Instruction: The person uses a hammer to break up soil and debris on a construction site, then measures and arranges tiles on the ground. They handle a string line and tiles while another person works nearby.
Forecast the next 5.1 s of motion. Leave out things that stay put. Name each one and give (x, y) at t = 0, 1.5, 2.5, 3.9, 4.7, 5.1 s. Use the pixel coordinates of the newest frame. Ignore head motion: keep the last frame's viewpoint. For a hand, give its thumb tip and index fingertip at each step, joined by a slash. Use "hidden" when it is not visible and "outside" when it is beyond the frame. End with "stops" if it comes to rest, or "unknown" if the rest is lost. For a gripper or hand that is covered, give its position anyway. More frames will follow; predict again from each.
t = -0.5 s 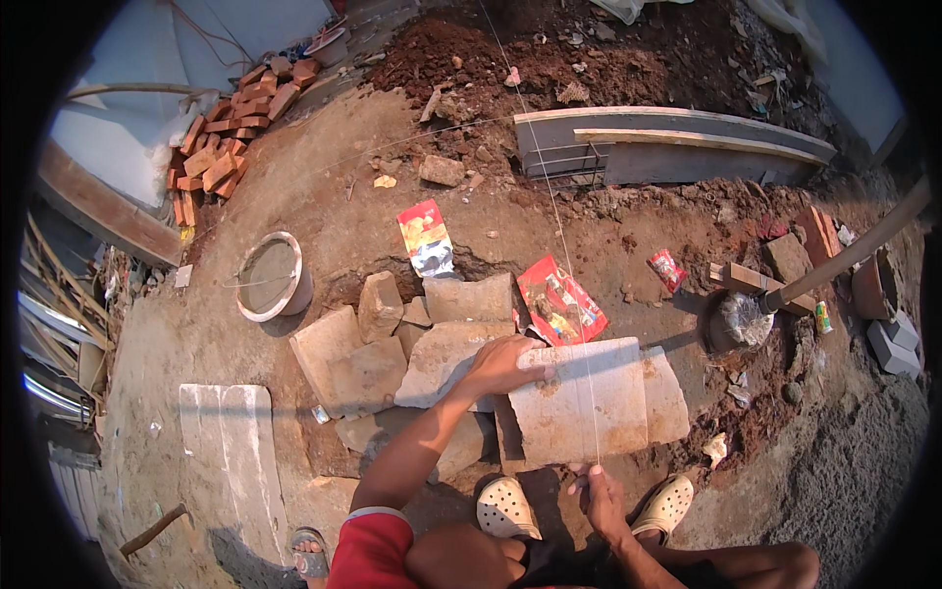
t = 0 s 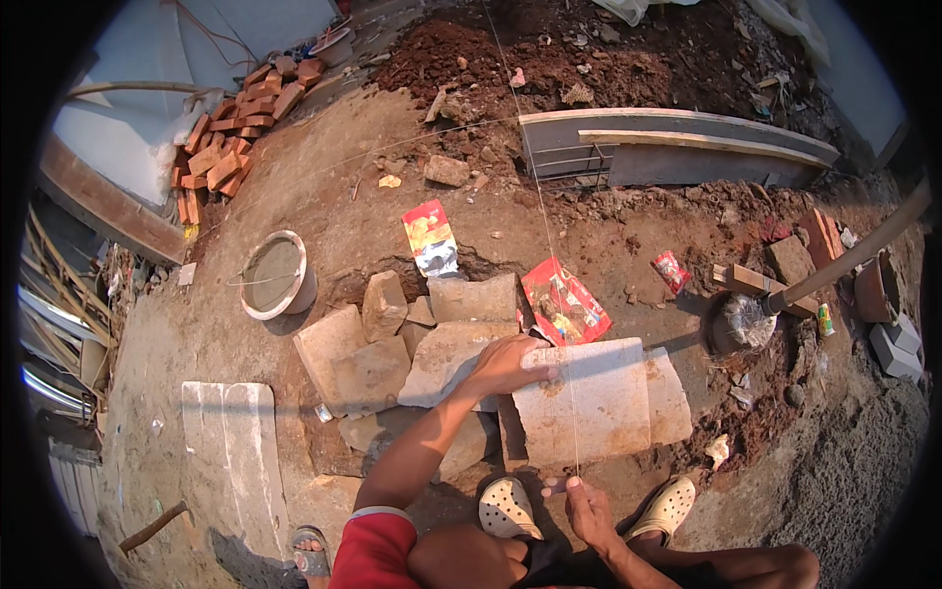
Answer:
large beige broken tile slab: (327, 353) (327, 353) (327, 353) (327, 353) (322, 350) (287, 347)
white string line: (564, 324) (560, 328) (571, 367) (597, 342) (604, 352) (587, 356)
small metal hand tool: (570, 504) (563, 505) (572, 490) (590, 492) (591, 498) (583, 498)
left hand: (555, 376)/(545, 347) (556, 376)/(546, 346) (541, 423)/(492, 401) (357, 361)/(323, 367) (324, 363)/(300, 365) (274, 369)/(237, 363)
right hand: (576, 480)/(552, 488) (569, 474)/(544, 485) (579, 464)/(549, 469) (599, 462)/(573, 471) (599, 469)/(575, 486) (589, 464)/(560, 480)

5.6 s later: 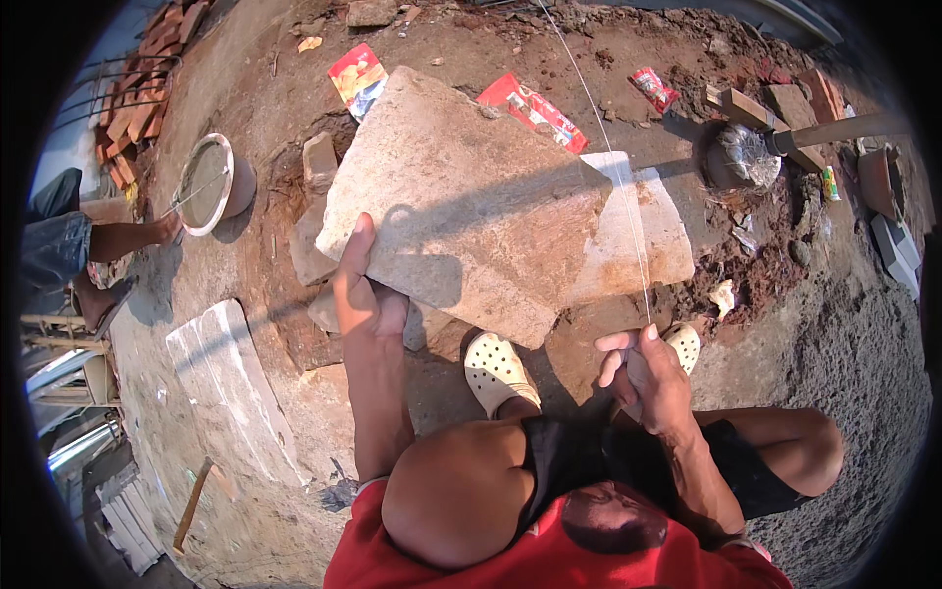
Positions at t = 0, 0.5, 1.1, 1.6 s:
large beige broken tile slab: (464, 203) (537, 247) (538, 245) (548, 249)
white string line: (615, 169) (568, 189) (540, 173) (550, 181)
small metal hand tool: (637, 373) (590, 383) (566, 389) (569, 395)
left hand: (354, 221)/(371, 210) (470, 333)/(447, 325) (463, 247)/(473, 244) (467, 262)/(485, 251)
right hand: (648, 324)/(596, 348) (596, 333)/(550, 361) (566, 342)/(552, 362) (572, 355)/(559, 369)

